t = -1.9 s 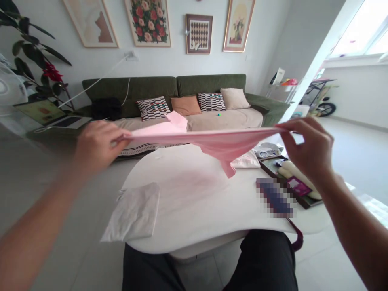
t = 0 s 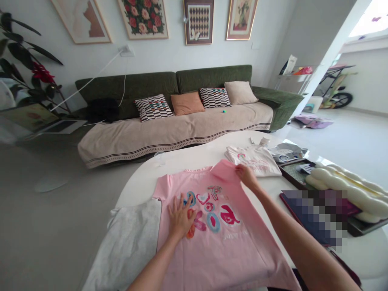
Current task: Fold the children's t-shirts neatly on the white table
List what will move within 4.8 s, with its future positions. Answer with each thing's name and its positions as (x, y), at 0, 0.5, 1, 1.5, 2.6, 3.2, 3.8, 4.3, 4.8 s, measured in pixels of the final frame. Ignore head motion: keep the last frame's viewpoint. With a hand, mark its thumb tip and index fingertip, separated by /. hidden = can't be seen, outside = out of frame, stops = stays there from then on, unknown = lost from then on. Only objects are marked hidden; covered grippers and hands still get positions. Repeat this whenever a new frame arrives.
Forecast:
pink printed t-shirt: (209, 226) (212, 229) (211, 219) (211, 222) hidden (216, 223) (213, 215) stops
right hand: (236, 175)/(234, 173) (215, 213)/(214, 198) (215, 200)/(215, 187) (221, 219)/(222, 201) unknown

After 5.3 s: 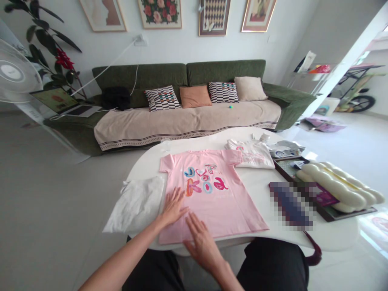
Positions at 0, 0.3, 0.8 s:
left hand: (189, 209)/(186, 192) (169, 179)/(167, 179) (168, 167)/(167, 166)
right hand: (191, 240)/(188, 217) (182, 261)/(173, 240) (168, 245)/(163, 242)

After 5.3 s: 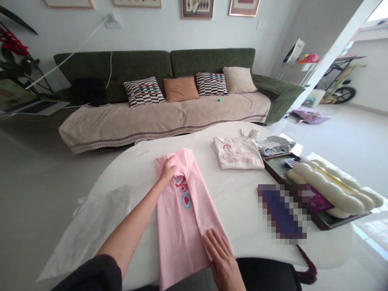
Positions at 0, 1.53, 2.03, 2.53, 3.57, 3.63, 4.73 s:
pink printed t-shirt: (187, 212) (181, 212) (178, 282) (185, 227) (183, 236) stops
right hand: (217, 257)/(204, 236) (222, 264)/(205, 245) outside (202, 199)/(202, 196) (209, 242)/(207, 239) (209, 244)/(207, 241) (207, 244)/(199, 242)

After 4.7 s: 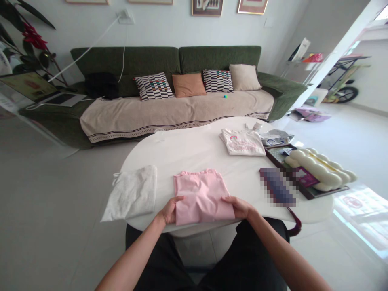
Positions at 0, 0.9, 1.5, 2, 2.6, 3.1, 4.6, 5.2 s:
pink printed t-shirt: (203, 197) (201, 197) (199, 200) (199, 184) (200, 185) (203, 186) (207, 193) (207, 194)
left hand: (185, 199)/(192, 202) (178, 181)/(176, 177) (193, 186)/(192, 174) (179, 166)/(179, 165) (183, 189)/(187, 183) (179, 171)/(179, 169) (206, 181)/(203, 168) (189, 204)/(186, 198)
right hand: (222, 199)/(215, 201) (216, 173)/(215, 172) (202, 180)/(202, 171) (217, 159)/(215, 159) (220, 202)/(213, 192) (190, 214)/(188, 212) (215, 177)/(220, 167) (234, 206)/(235, 202)

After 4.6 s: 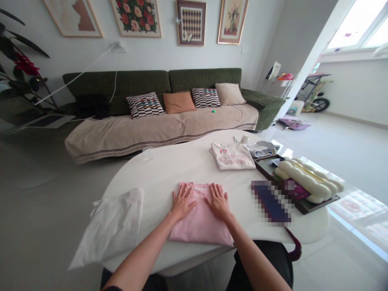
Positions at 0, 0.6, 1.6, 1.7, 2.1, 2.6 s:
pink printed t-shirt: (201, 214) (200, 216) (237, 140) (233, 154) stops
plain white t-shirt: (112, 226) (112, 226) (112, 226) (112, 226) (112, 226) (132, 245)
left hand: (196, 202)/(193, 187) (177, 233)/(175, 225) (221, 141)/(221, 144) (219, 161)/(215, 160) (163, 205)/(164, 199) (129, 241)/(133, 229)
right hand: (206, 197)/(210, 185) (227, 230)/(229, 225) (261, 141)/(260, 141) unknown

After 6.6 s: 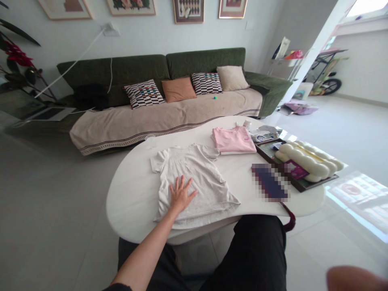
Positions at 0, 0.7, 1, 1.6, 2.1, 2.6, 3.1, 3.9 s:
plain white t-shirt: (192, 183) (192, 183) (192, 183) (192, 184) (190, 191) (193, 193) (180, 181) (182, 164)

